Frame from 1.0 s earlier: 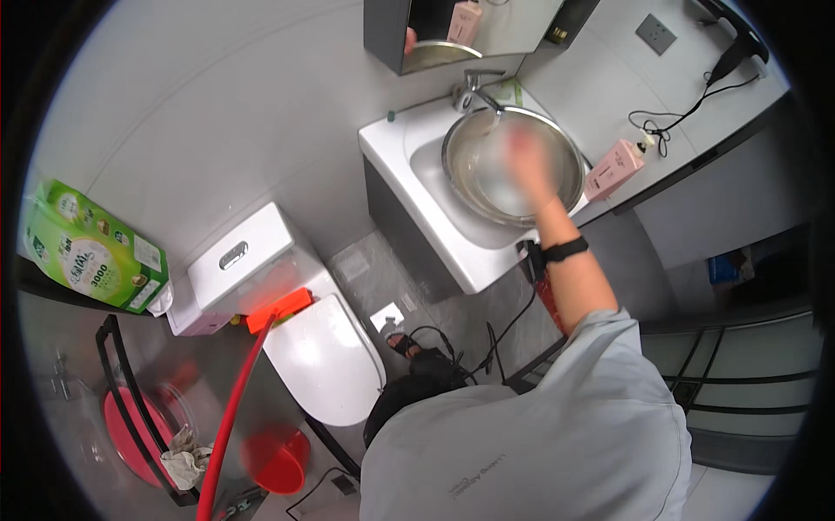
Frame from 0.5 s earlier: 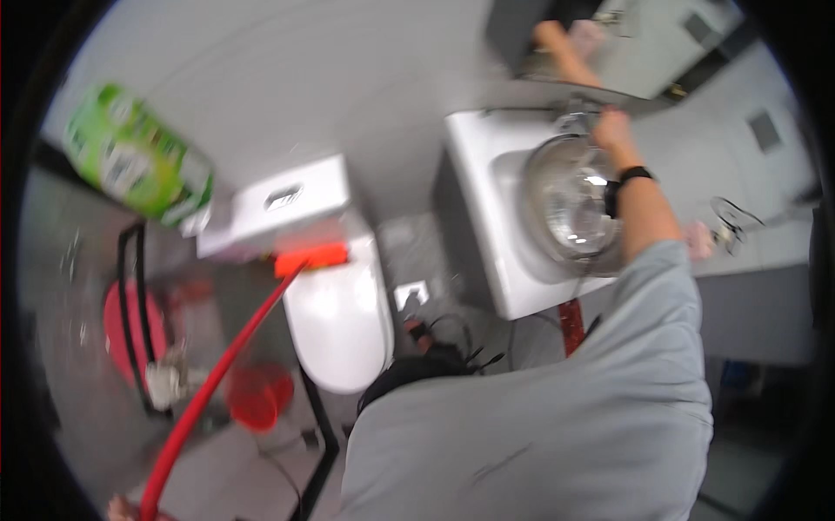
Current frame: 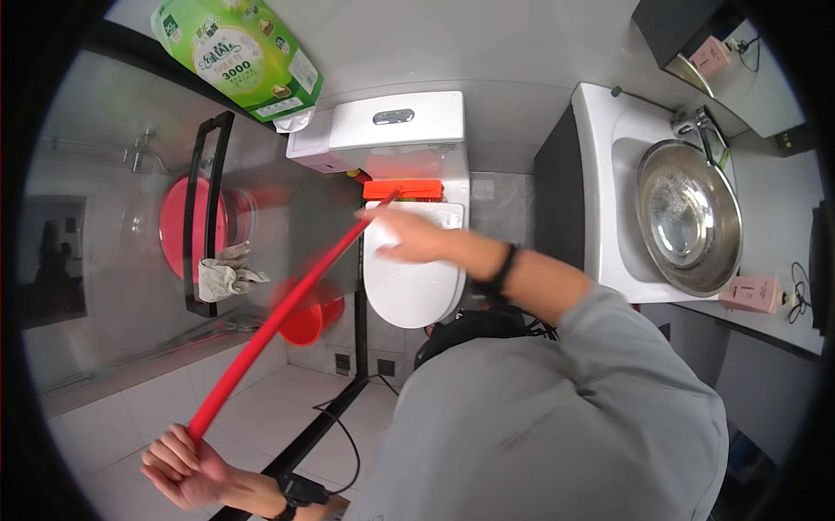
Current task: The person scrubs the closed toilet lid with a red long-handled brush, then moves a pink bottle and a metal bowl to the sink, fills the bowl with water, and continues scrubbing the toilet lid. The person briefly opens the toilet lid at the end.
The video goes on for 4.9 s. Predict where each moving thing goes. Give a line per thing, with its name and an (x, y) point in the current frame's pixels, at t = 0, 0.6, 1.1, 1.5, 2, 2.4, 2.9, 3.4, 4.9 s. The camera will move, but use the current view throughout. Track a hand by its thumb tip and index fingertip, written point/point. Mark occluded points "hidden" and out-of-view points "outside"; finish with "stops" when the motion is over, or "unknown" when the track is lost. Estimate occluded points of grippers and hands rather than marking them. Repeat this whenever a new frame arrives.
red long-handled scrub brush: (303, 289) (343, 310) (351, 312) (305, 301) (291, 314) (340, 314) (367, 312) (346, 307) (342, 306)
left hand: (143, 464)/(176, 480) (197, 503)/(227, 519) (185, 492)/(218, 514) (170, 490)/(202, 509) (191, 496)/(224, 515) (201, 504)/outside (199, 504)/outside (190, 510)/outside (171, 489)/(198, 498)
right hand: (382, 249)/(364, 212) (361, 291)/(368, 288) (367, 294)/(370, 291) (330, 286)/(330, 282) (315, 294)/(318, 290) (356, 298)/(359, 295) (374, 299)/(380, 298) (358, 288)/(366, 287) (368, 272)/(380, 269)

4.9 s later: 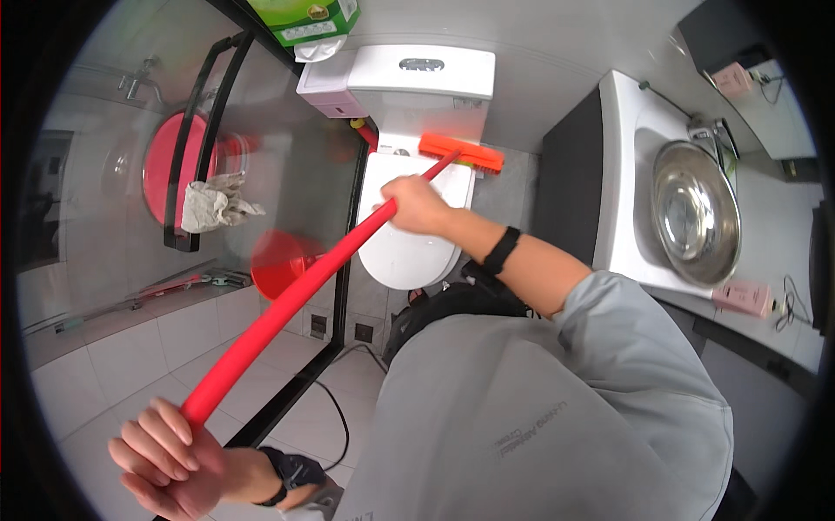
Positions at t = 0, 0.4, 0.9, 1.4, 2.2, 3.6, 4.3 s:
red long-handled scrub brush: (372, 227) (491, 308) (532, 367) (544, 363) (549, 336) (553, 276) (596, 330)
white toilet lid: (412, 232) (412, 232) (412, 232) (412, 232) (408, 213) (439, 122) (439, 122)
left hand: (125, 469)/(162, 482) (456, 480)/(420, 472) (521, 419)/(536, 395) (375, 289)/(371, 289) (347, 267)/(348, 269) (551, 245)/(544, 258) (606, 308)/(591, 307)
right hand: (384, 208)/(397, 207) (495, 263)/(504, 245) (533, 364)/(531, 367) (548, 400)/(547, 394) (559, 376)/(555, 374) (693, 273)/(683, 275) (706, 261)/(705, 261)

